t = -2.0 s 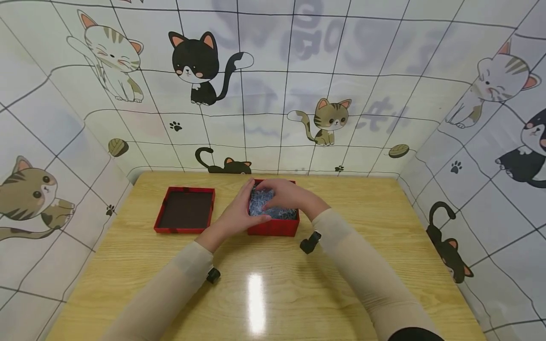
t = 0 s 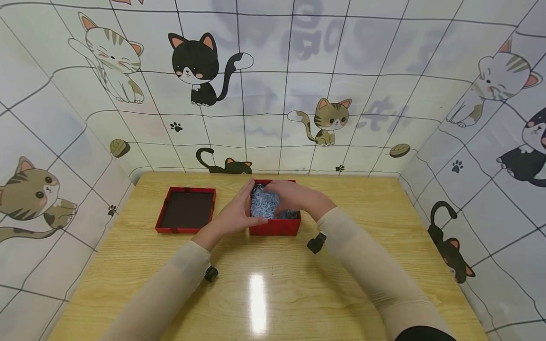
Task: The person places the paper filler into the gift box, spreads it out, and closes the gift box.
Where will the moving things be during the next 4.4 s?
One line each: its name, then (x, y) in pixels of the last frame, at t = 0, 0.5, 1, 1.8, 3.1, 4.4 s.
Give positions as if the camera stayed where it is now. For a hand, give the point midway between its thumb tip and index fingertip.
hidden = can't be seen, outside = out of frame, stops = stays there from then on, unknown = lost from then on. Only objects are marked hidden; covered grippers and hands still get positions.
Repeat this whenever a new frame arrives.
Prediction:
right hand: (272, 204) (275, 208) (271, 206) (261, 209) (268, 193) (239, 204)

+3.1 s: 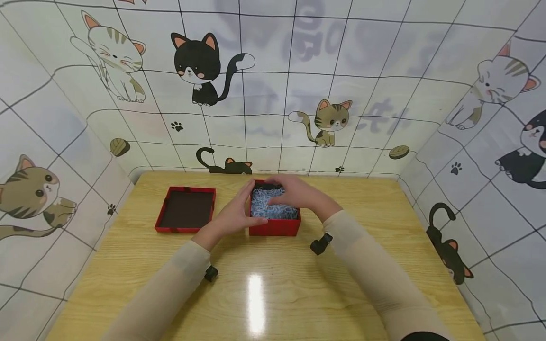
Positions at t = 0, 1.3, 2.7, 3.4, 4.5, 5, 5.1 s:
blue shredded paper filler: (270, 205) (282, 200) stops
red gift box lid with ribbon bow: (186, 209) (186, 209) (186, 209) (191, 209) (193, 203) (193, 190) (193, 188)
left hand: (264, 199) (212, 195) (169, 216) (174, 217) (175, 209) (173, 197) (173, 195)
right hand: (269, 193) (240, 204) (214, 219) (212, 217) (213, 208) (215, 199) (216, 197)

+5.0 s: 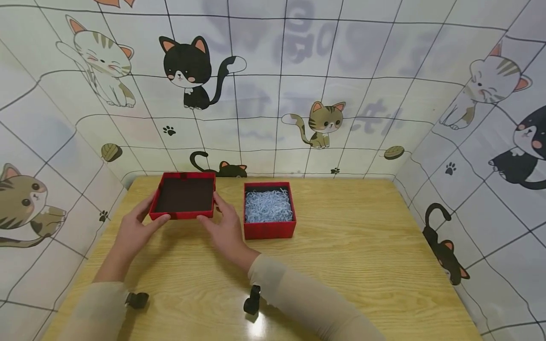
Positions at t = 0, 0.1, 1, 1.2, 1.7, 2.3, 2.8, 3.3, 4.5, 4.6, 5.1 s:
red gift box lid with ribbon bow: (184, 196) (184, 194) (192, 187) (194, 187) (199, 186) (207, 186) (215, 186) (222, 183) (239, 190) (240, 190) (244, 192)
left hand: (165, 202) (165, 201) (174, 195) (176, 196) (180, 196) (183, 192) (192, 190) (203, 188) (213, 184) (213, 184) (221, 189)
right hand: (208, 203) (210, 202) (217, 193) (220, 192) (228, 191) (240, 185) (247, 181) (253, 178) (270, 174) stops

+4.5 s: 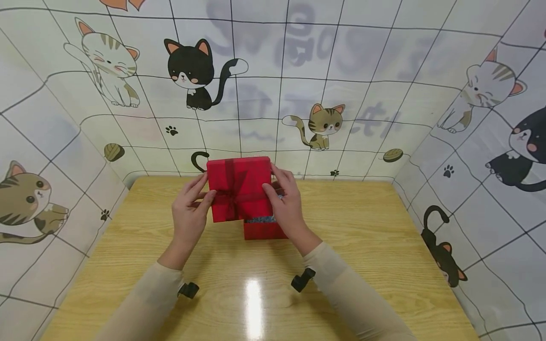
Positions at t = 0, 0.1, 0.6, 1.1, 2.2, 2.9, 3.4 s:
red gift box lid with ribbon bow: (240, 189) (241, 189) (246, 191) (247, 190) (266, 199) (269, 201) (269, 205)
left hand: (214, 184) (215, 184) (222, 189) (230, 197) (252, 202) (256, 203) (257, 208)
right hand: (270, 174) (271, 174) (274, 175) (269, 190) (285, 200) (287, 202) (285, 206)

